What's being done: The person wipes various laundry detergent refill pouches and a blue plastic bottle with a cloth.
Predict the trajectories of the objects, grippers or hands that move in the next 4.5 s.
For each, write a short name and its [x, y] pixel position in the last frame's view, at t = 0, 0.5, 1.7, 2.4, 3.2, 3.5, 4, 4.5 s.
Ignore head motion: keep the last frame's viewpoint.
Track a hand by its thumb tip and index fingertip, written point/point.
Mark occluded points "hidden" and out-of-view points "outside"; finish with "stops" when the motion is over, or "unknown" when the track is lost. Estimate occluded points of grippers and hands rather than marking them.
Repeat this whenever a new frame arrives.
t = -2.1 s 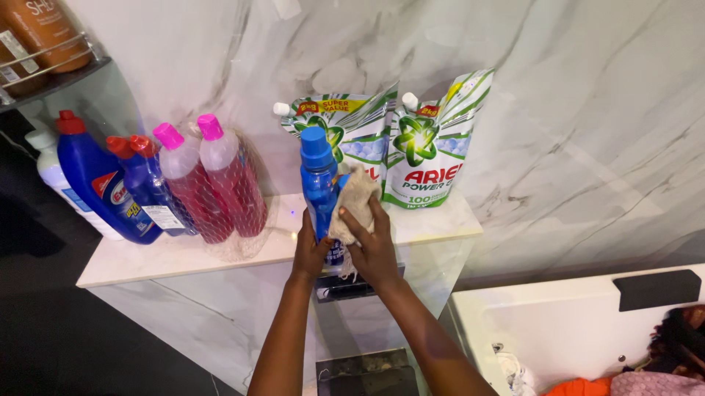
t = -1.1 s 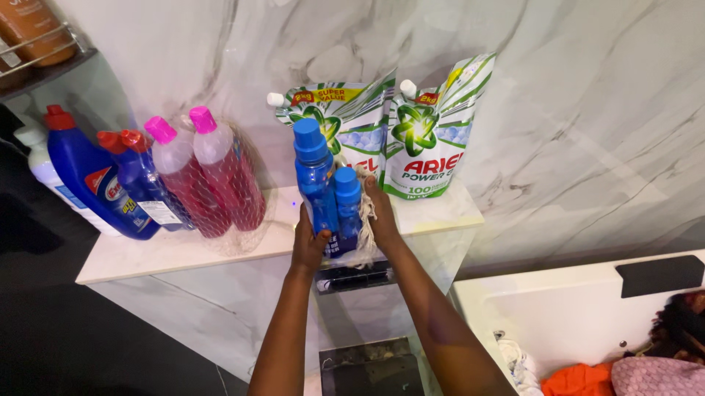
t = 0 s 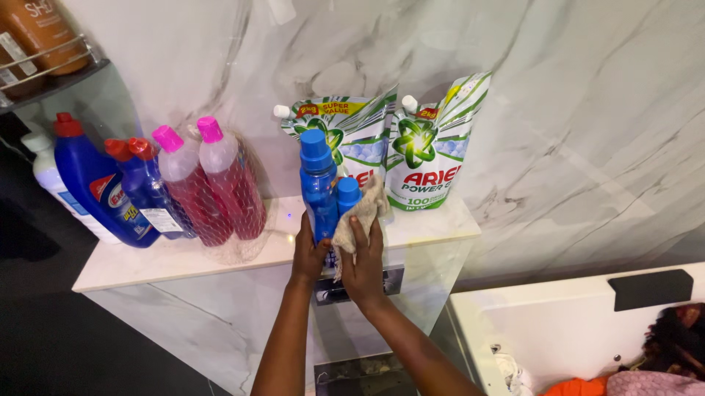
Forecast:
beige cleaning cloth: [362, 212] [361, 223] [364, 227] [342, 188] [361, 210] [360, 236] [365, 242] [358, 217]
right hand: [343, 245]/[356, 218] [348, 245]/[365, 221] [361, 230]/[367, 212] [333, 201]/[335, 172] [365, 182]/[355, 194] [367, 206]/[358, 221] [339, 258]/[368, 229] [342, 245]/[351, 210]

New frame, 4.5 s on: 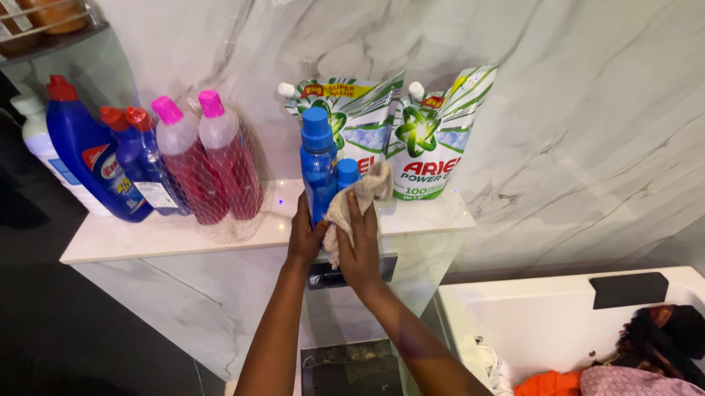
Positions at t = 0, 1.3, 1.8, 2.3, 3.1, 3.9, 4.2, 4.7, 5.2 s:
blue plastic bottle with small bottle attached: [324, 185] [337, 185] [341, 186] [331, 184] [341, 183] [342, 182] [333, 193] [336, 184] [340, 184]
beige cleaning cloth: [358, 201] [372, 220] [373, 219] [362, 158] [363, 204] [338, 161] [336, 98] [357, 127] [372, 198]
left hand: [329, 219]/[312, 185] [316, 211]/[312, 186] [318, 205]/[317, 200] [319, 203]/[317, 203] [322, 204]/[318, 204] [320, 210]/[315, 200] [326, 208]/[318, 208] stops
right hand: [340, 228]/[352, 194] [320, 250]/[368, 204] [346, 238]/[368, 205] [331, 182]/[359, 148] [336, 234]/[344, 207] [314, 199]/[319, 174] [321, 150]/[320, 114] [341, 145]/[358, 113] [339, 222]/[372, 194]

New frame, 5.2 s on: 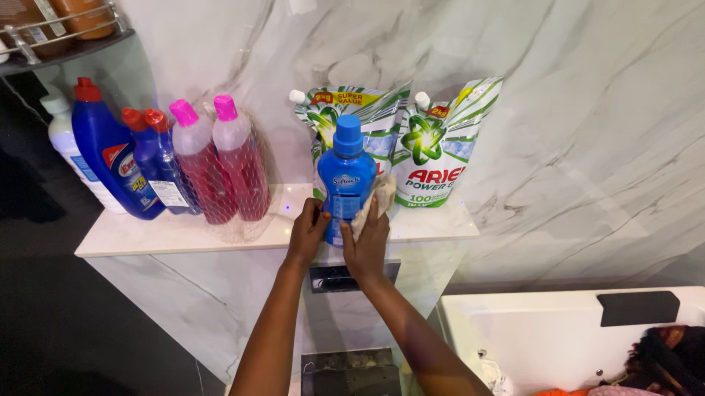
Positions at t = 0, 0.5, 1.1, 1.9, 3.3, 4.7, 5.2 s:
blue plastic bottle with small bottle attached: [346, 187] [354, 190] [346, 188] [369, 150] [363, 166] [364, 180] [369, 184]
beige cleaning cloth: [377, 201] [370, 230] [381, 171] [355, 181] [353, 192] [382, 196] [382, 217]
left hand: [330, 210]/[324, 210] [327, 206]/[331, 203] [330, 209]/[330, 199] [332, 219]/[330, 206] [328, 215]/[330, 199] [349, 223]/[333, 197] [350, 225]/[334, 198]
right hand: [344, 224]/[377, 197] [372, 218]/[382, 194] [347, 203]/[371, 169] [326, 209]/[327, 196] [334, 221]/[334, 204] [383, 189]/[394, 162] [371, 233]/[385, 204]

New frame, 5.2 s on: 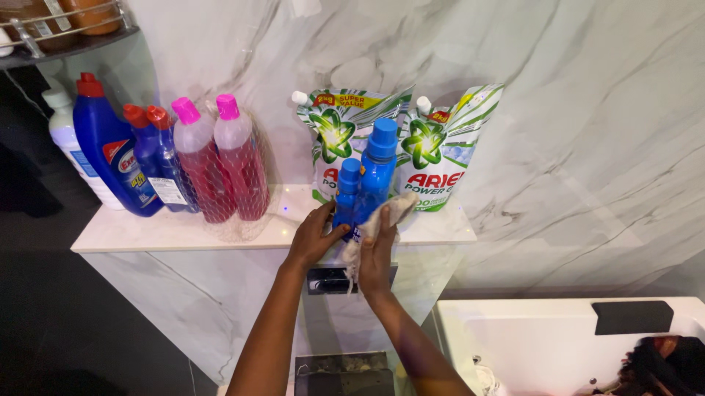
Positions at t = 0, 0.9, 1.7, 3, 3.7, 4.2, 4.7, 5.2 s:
beige cleaning cloth: [380, 220] [388, 183] [385, 183] [381, 201] [372, 191] [388, 231] [385, 231] [380, 229]
right hand: [369, 235]/[384, 207] [379, 188]/[401, 162] [354, 201]/[381, 176] [352, 207]/[397, 182] [353, 176]/[390, 138] [379, 212]/[402, 189] [361, 236]/[386, 197] [354, 235]/[384, 193]

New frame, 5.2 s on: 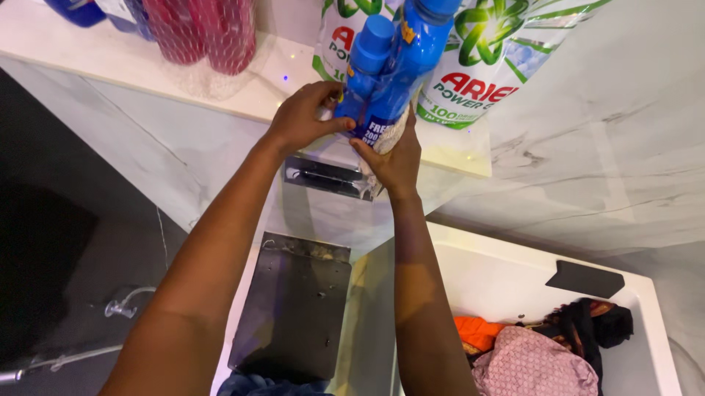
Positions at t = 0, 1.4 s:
beige cleaning cloth: [386, 143] [375, 157]
left hand: [353, 128]/[342, 89] [355, 145]/[340, 70]
right hand: [351, 141]/[405, 96] [383, 132]/[406, 112]

